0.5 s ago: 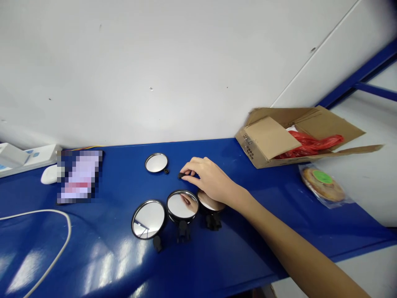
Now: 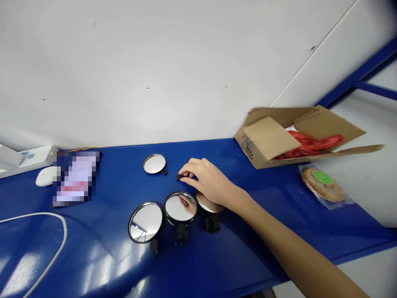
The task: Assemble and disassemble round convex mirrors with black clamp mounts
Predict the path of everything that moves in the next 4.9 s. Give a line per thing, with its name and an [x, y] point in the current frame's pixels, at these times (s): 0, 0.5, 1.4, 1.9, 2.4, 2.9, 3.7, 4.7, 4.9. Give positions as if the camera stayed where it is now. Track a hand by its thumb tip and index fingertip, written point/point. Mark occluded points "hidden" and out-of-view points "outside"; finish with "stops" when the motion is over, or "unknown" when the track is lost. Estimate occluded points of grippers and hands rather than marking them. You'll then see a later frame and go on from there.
round convex mirror with black rim: [146, 222] [146, 222] [140, 205] [144, 191] [142, 208] [144, 217] [133, 199] [141, 197] [142, 196]
small black clamp mount: [154, 247] [154, 247] [153, 219] [166, 200] [164, 217] [162, 238] hidden [182, 173] [181, 178]
right hand: [182, 177]/[179, 179] [182, 178]/[180, 178] [176, 174]/[176, 175] [158, 199]/[170, 197] [150, 230]/[173, 225] [146, 253]/[175, 236] [187, 164]/[185, 169] [184, 168]/[178, 172] [184, 170]/[176, 172]

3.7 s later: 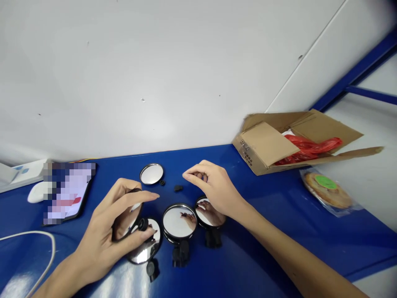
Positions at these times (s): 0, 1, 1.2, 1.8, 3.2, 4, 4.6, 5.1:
round convex mirror with black rim: [127, 216] [137, 212] [137, 211] [139, 212] [178, 165] [174, 165] stops
left hand: [150, 218]/[154, 199] [145, 213]/[143, 178] [145, 212]/[143, 178] [148, 218]/[143, 180] [149, 202]/[141, 173] [149, 204]/[144, 174] [148, 205]/[147, 182] [127, 253]/[159, 208]
right hand: [184, 173]/[183, 178] [182, 178]/[175, 182] [181, 179]/[173, 182] [156, 229]/[160, 219] [181, 177]/[186, 182] [184, 176]/[172, 176] [184, 176]/[171, 175] [185, 173]/[175, 173]

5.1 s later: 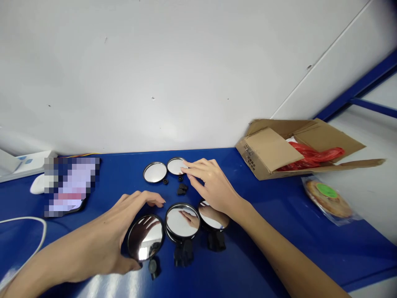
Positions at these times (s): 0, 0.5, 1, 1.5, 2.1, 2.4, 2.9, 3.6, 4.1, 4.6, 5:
round convex mirror with black rim: [145, 238] [140, 206] [146, 206] [143, 235] [119, 193] [130, 197] [133, 196] [141, 208] [141, 210] [132, 200] [138, 202]
small black clamp mount: [154, 267] [159, 216] [169, 211] [162, 251] [195, 170] [197, 182] [190, 185] hidden hidden hidden hidden
left hand: [128, 250]/[163, 206] [144, 218]/[154, 186] [154, 213]/[162, 185] [141, 244]/[149, 250] [135, 191]/[135, 175] [142, 195]/[145, 177] [137, 199]/[144, 184] [139, 213]/[150, 200] [140, 215]/[148, 204] [142, 197]/[145, 185] [145, 199]/[147, 179]
right hand: [190, 174]/[179, 172] [184, 177]/[178, 178] [161, 216]/[170, 208] [156, 272]/[174, 256] [191, 171]/[191, 175] [190, 180]/[192, 185] [188, 177]/[191, 187] [183, 183]/[173, 172] [177, 188]/[172, 172] [178, 188]/[173, 170] [167, 207]/[161, 190]

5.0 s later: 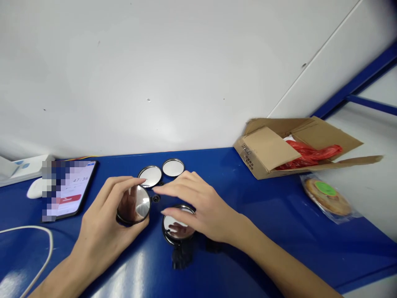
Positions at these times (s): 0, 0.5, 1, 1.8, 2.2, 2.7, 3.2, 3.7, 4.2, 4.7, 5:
round convex mirror with black rim: [133, 204] [152, 184] [197, 166] stops
round convex mirror with black rim: [179, 223] [179, 223] [179, 223] [179, 223] [179, 223] [179, 223] [179, 223] [179, 223] [179, 221] [175, 218] [174, 213]
small black clamp mount: [185, 251] [185, 251] [185, 251] [185, 251] [185, 251] [185, 251] [185, 251] [185, 251] [183, 249] [175, 242] [174, 231]
left hand: [142, 201]/[143, 181] [144, 202]/[140, 168] [142, 194]/[134, 168] [146, 196]/[141, 173] [147, 198]/[142, 173] [149, 199]/[145, 174] [162, 235]/[169, 196] [165, 236]/[171, 202] [165, 236]/[171, 203] [163, 228]/[175, 206] [150, 222]/[172, 210]
right hand: [164, 209]/[157, 192] [173, 193]/[174, 191] [198, 171]/[203, 180] [197, 179]/[197, 176] [195, 180]/[197, 178] [194, 174]/[197, 178] [190, 183]/[195, 187] [190, 254]/[183, 210] [186, 257]/[176, 217] [179, 242]/[180, 222] [176, 225]/[178, 213]

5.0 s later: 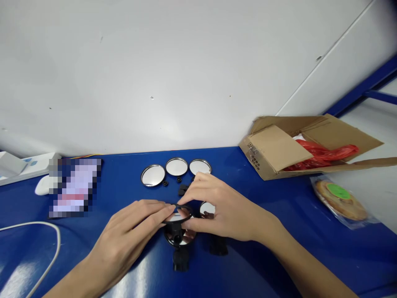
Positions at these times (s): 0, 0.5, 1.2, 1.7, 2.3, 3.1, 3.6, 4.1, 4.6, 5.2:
round convex mirror with black rim: [177, 214] [158, 206] [144, 222] [143, 235] [143, 230] [141, 240] [143, 232] [145, 229] [148, 224] [151, 218]
small black clamp mount: [177, 232] [167, 226] [168, 224] [166, 251] [166, 226] [190, 182] [195, 179] [187, 187] hidden hidden
left hand: [153, 222]/[175, 211] [146, 217]/[166, 201] [143, 216]/[168, 202] [153, 219]/[154, 214] [142, 224]/[165, 216] [141, 232]/[166, 233] [144, 223]/[168, 214] [143, 223]/[169, 212] [147, 219]/[162, 195] [150, 218]/[160, 188]
right hand: [179, 226]/[182, 213] [164, 228]/[164, 218] [162, 228]/[172, 218] [156, 267]/[173, 251] [160, 230]/[173, 226] [188, 188]/[182, 185] [192, 179]/[187, 179] [188, 183]/[184, 186] [176, 207]/[172, 199] [170, 220]/[174, 216]

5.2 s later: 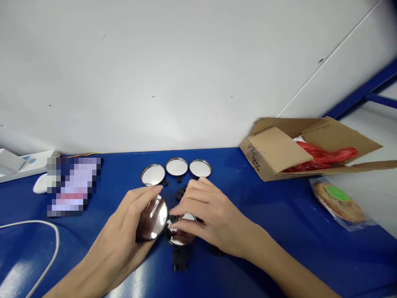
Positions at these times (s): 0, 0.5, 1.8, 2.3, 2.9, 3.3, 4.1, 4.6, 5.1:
round convex mirror with black rim: [151, 219] [201, 163] [201, 167] stops
round convex mirror with black rim: [181, 229] [181, 229] [181, 229] [179, 226] [152, 210] [153, 214] [152, 257] [149, 276] [148, 212]
small black clamp mount: [183, 254] [183, 254] [183, 254] [182, 254] [168, 236] [180, 206] [182, 261] [186, 286] [198, 183]
left hand: [150, 218]/[160, 188] [154, 215]/[150, 181] [166, 234]/[169, 191] [163, 227]/[167, 189] [159, 210]/[156, 187] [159, 207]/[153, 192] [158, 249]/[152, 253] [158, 294]/outside [156, 201]/[156, 181]
right hand: [171, 221]/[175, 216] [203, 171]/[210, 179] [170, 277]/[170, 221] [177, 280]/[167, 216] [168, 235]/[155, 209] [181, 201]/[179, 204] [172, 275]/[188, 270] outside [196, 183]/[192, 183]

